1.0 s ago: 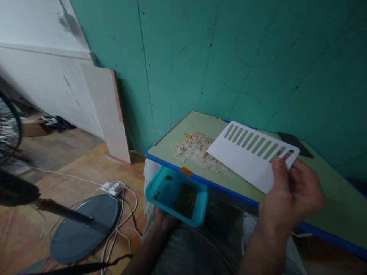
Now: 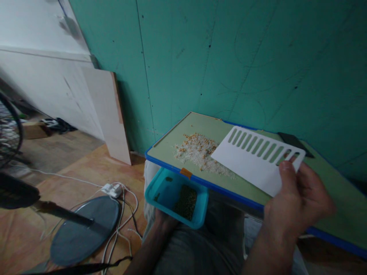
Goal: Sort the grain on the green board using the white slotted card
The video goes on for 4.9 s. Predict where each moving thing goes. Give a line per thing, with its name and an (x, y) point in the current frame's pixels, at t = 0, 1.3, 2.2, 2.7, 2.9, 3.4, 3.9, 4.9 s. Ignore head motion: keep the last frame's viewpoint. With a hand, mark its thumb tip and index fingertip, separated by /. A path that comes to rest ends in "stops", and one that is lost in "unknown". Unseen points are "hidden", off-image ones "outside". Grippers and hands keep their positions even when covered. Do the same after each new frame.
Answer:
white slotted plastic card: (257, 160) (261, 166) (249, 162) (248, 162) (244, 163) (244, 164) (253, 153) (249, 156)
teal plastic tub of green beans: hidden (175, 194) (181, 196) stops
right hand: (277, 159)/(289, 155) (288, 161)/(300, 162) (271, 159)/(281, 155) (270, 158)/(280, 154) (267, 158)/(275, 154) (268, 158)/(277, 154) (272, 156)/(285, 151) (269, 156)/(279, 149)

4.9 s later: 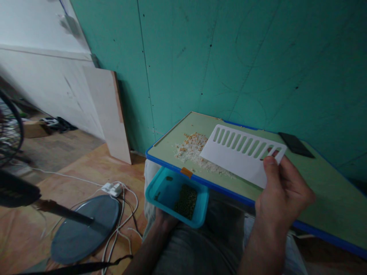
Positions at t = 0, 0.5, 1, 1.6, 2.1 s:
white slotted plastic card: (243, 154) (241, 154) (236, 157) (234, 158) (232, 158)
right hand: (261, 155)/(272, 148) (261, 154)/(272, 149) (257, 155)/(265, 150) (255, 155)/(261, 150) (254, 157)/(260, 151)

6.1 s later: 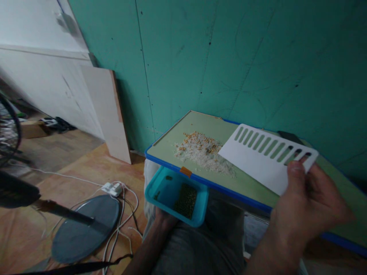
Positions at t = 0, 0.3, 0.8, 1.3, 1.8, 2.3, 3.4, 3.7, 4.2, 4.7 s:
white slotted plastic card: (266, 157) (262, 159) (262, 160) (262, 162) (252, 160) (251, 161) (250, 162) (240, 163) (263, 155) (258, 154)
left hand: (169, 188)/(172, 189) (169, 185)/(177, 182) (169, 187)/(171, 187) (170, 186)/(172, 187) (171, 186)/(176, 185) (171, 187)/(174, 188) (172, 187)/(178, 182) (171, 189)/(174, 190) (169, 187)/(175, 184) (169, 189)/(174, 186)
right hand: (288, 160)/(299, 155) (284, 159)/(296, 154) (285, 159)/(300, 154) (287, 159)/(303, 155) (275, 157)/(288, 153) (275, 157)/(288, 152) (274, 157)/(286, 153) (265, 158)/(271, 153) (281, 158)/(292, 157) (276, 156)/(284, 154)

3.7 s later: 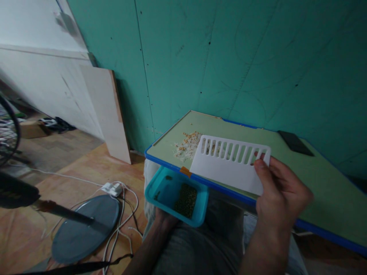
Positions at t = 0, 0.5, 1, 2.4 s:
white slotted plastic card: (230, 163) (252, 156) (247, 155) (243, 156)
right hand: (253, 159)/(259, 154) (268, 159)/(279, 158) (263, 157)/(272, 155) (259, 158)/(269, 155)

